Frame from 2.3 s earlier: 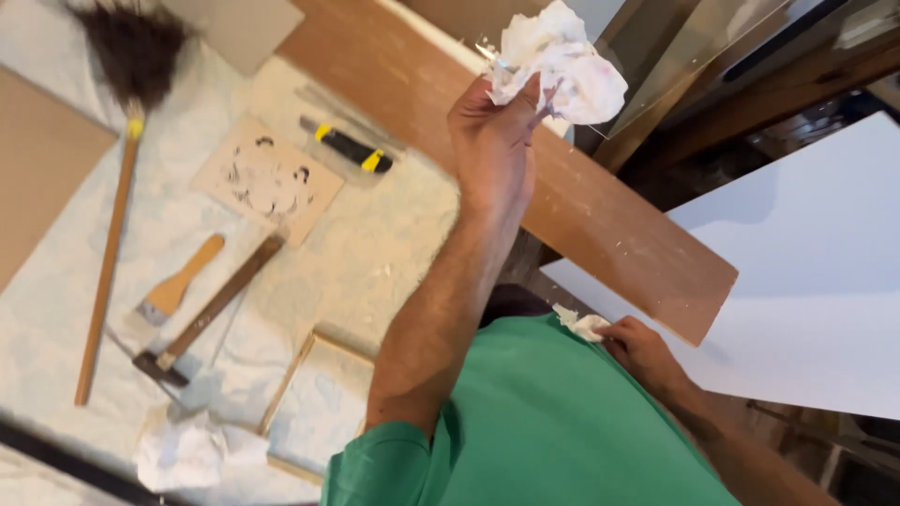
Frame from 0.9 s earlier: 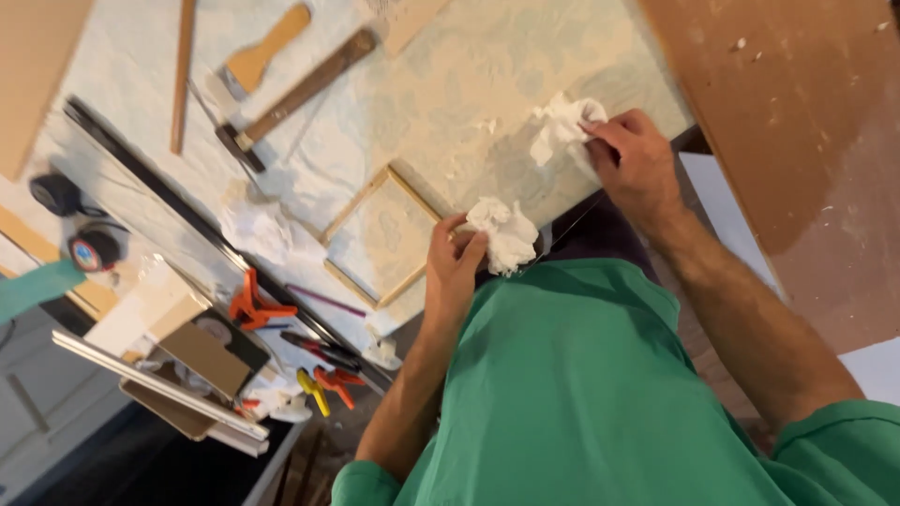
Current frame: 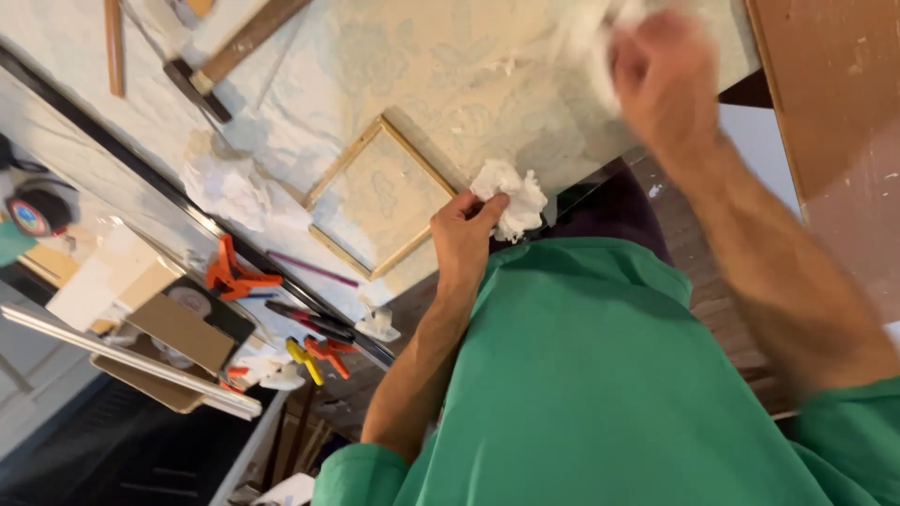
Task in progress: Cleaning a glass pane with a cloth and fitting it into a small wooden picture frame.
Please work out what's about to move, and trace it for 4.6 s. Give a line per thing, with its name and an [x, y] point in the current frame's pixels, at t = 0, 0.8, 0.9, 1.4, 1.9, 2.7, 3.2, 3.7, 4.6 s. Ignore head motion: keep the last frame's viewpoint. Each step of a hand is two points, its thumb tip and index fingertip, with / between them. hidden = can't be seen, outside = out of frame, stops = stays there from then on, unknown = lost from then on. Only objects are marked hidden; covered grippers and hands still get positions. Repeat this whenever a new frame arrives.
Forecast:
clear glass pane: [555, 134] [563, 121] [569, 113] [572, 117] [572, 123] [572, 102] [556, 128] [567, 127] [571, 108]
crumpled white tissue: [509, 198] [510, 197] [503, 195] [512, 211] [516, 203] [456, 166] [502, 154] [483, 172] [492, 170]
ragged white tissue: [598, 49] [616, 78] [542, 178] [517, 180] [481, 118] [753, 46] [606, 151] [621, 77] [643, 61]
left hand: [504, 196]/[495, 212] [500, 198]/[492, 203] [501, 196]/[493, 202] [498, 201]/[490, 215] [503, 199]/[480, 228] [450, 176]/[454, 179] [501, 169]/[492, 160] [468, 179]/[471, 176] [500, 166]/[486, 176]
right hand: [579, 95]/[582, 92] [616, 136]/[611, 130] [579, 173]/[579, 164] [570, 168]/[554, 156] [542, 133]/[519, 107] [753, 51]/[772, 56] [623, 156]/[615, 168] [637, 99]/[633, 73] [670, 110]/[659, 105]

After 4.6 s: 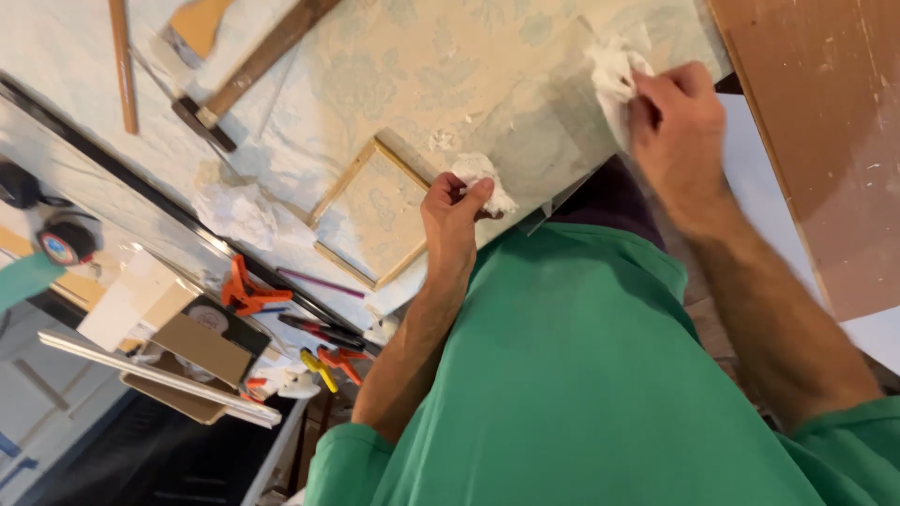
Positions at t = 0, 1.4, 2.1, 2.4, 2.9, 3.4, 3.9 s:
clear glass pane: [553, 124] [551, 117] [552, 122] [563, 137] [590, 108] [582, 144] [580, 137]
crumpled white tissue: [481, 186] [482, 202] [477, 191] [482, 190] [588, 168] [514, 204] [511, 196]
ragged white tissue: [615, 77] [466, 169] [507, 192] [595, 124] [743, 130] [620, 70] [624, 67]
left hand: [488, 181]/[476, 191] [482, 192]/[478, 190] [484, 186]/[475, 194] [488, 186]/[479, 190] [591, 175]/[587, 187] [496, 215]/[492, 195] [503, 186]/[474, 202]
right hand: [644, 122]/[633, 118] [517, 158]/[508, 140] [581, 177]/[572, 175] [637, 152]/[627, 143] [754, 161]/[749, 141] [644, 91]/[638, 73] [631, 130]/[625, 102]

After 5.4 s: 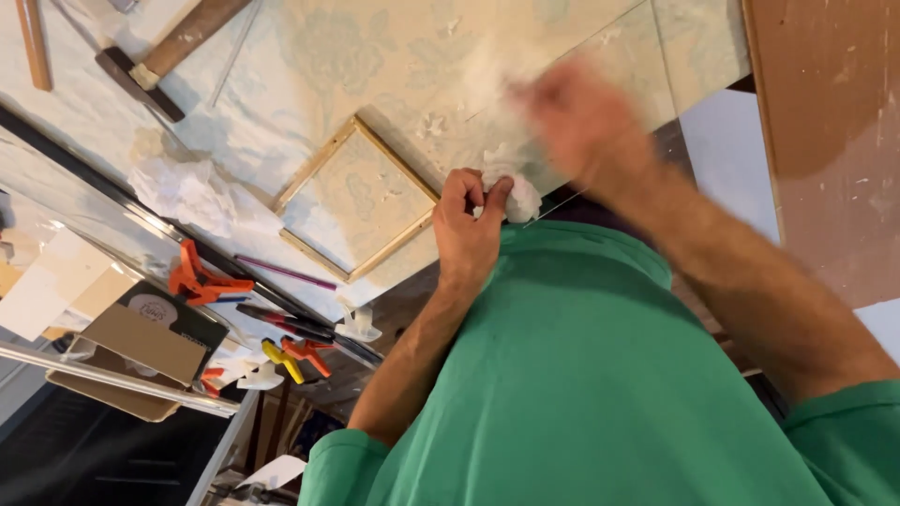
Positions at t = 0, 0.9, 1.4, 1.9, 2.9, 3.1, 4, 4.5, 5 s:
clear glass pane: [584, 112] [594, 112] [696, 70] hidden hidden hidden hidden outside outside
crumpled white tissue: [512, 194] [483, 164] [536, 75] hidden hidden outside outside [611, 10] outside
ragged white tissue: [489, 82] [674, 148] [795, 121] hidden outside outside outside hidden [872, 57]
left hand: [506, 182]/[478, 207] [473, 153]/[450, 174] [544, 90]/[509, 29] unknown
right hand: [566, 84]/[563, 83] [692, 133]/[680, 123] [810, 130]/[808, 106] unknown

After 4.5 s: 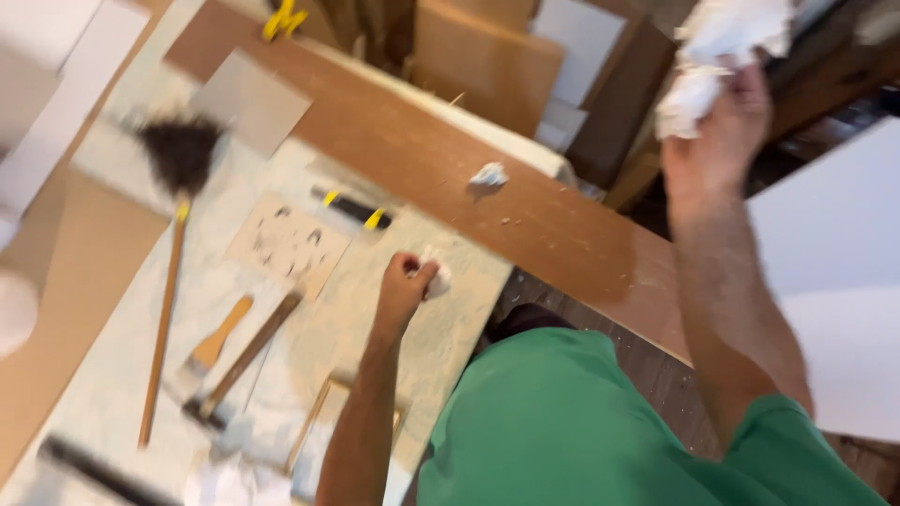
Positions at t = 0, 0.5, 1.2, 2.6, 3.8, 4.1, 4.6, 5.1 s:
clear glass pane: [544, 172] [481, 234] [429, 246] [344, 400] [346, 409] [339, 417] stops
small wooden picture frame: [342, 433] [342, 433] [341, 431] [312, 432] [335, 418] [330, 424] stops
crumpled white tissue: [433, 273] [417, 208] stops
ragged white tissue: [720, 53] [550, 234] [504, 225] [426, 353] [416, 365] [440, 309] [388, 285] [388, 285]
left hand: [434, 262]/[422, 267] [388, 357]/[387, 363] [373, 475]/[367, 467] [311, 487]/[303, 469] [334, 476]/[318, 466] stops
right hand: [730, 58]/[731, 33] [552, 236]/[543, 232] [505, 229]/[501, 227] [408, 362]/[406, 362] [393, 372]/[390, 354] [418, 317]/[412, 308] [371, 326]/[358, 323] [382, 373]/[369, 368]

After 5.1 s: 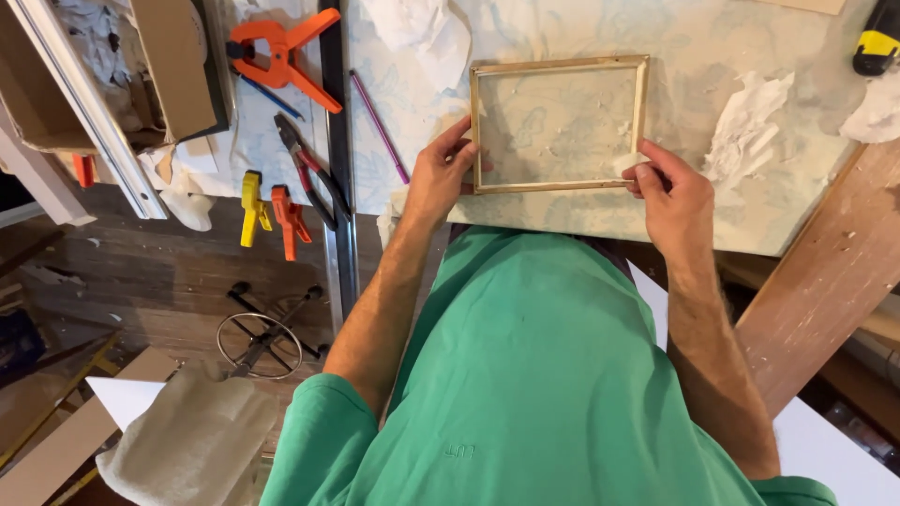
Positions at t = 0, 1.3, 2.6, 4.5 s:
clear glass pane: [558, 125] [578, 128] [576, 130] hidden
small wooden picture frame: [558, 125] [578, 128] [568, 122] hidden
left hand: [477, 145]/[468, 116] [490, 151]/[477, 113] [567, 152]/[599, 100] [519, 75]/[534, 64]
right hand: [643, 168]/[639, 143] [654, 181]/[667, 170] [635, 201]/[641, 182] unknown

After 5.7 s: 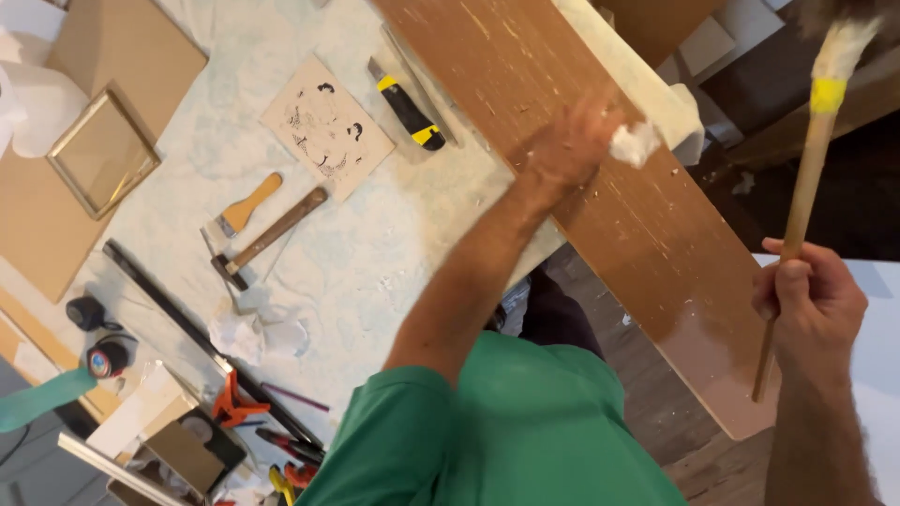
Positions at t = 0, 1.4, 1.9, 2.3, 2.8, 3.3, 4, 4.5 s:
ragged white tissue: hidden [365, 406] [335, 439] [280, 488] outside outside outside outside
feather duster with wooden handle: [818, 134] hidden hidden hidden [335, 245] [366, 348] [534, 318] outside
left hand: [616, 128]/[618, 126] [394, 408]/[378, 382] [369, 433]/[348, 412] [306, 470]/[277, 460] outside outside outside outside

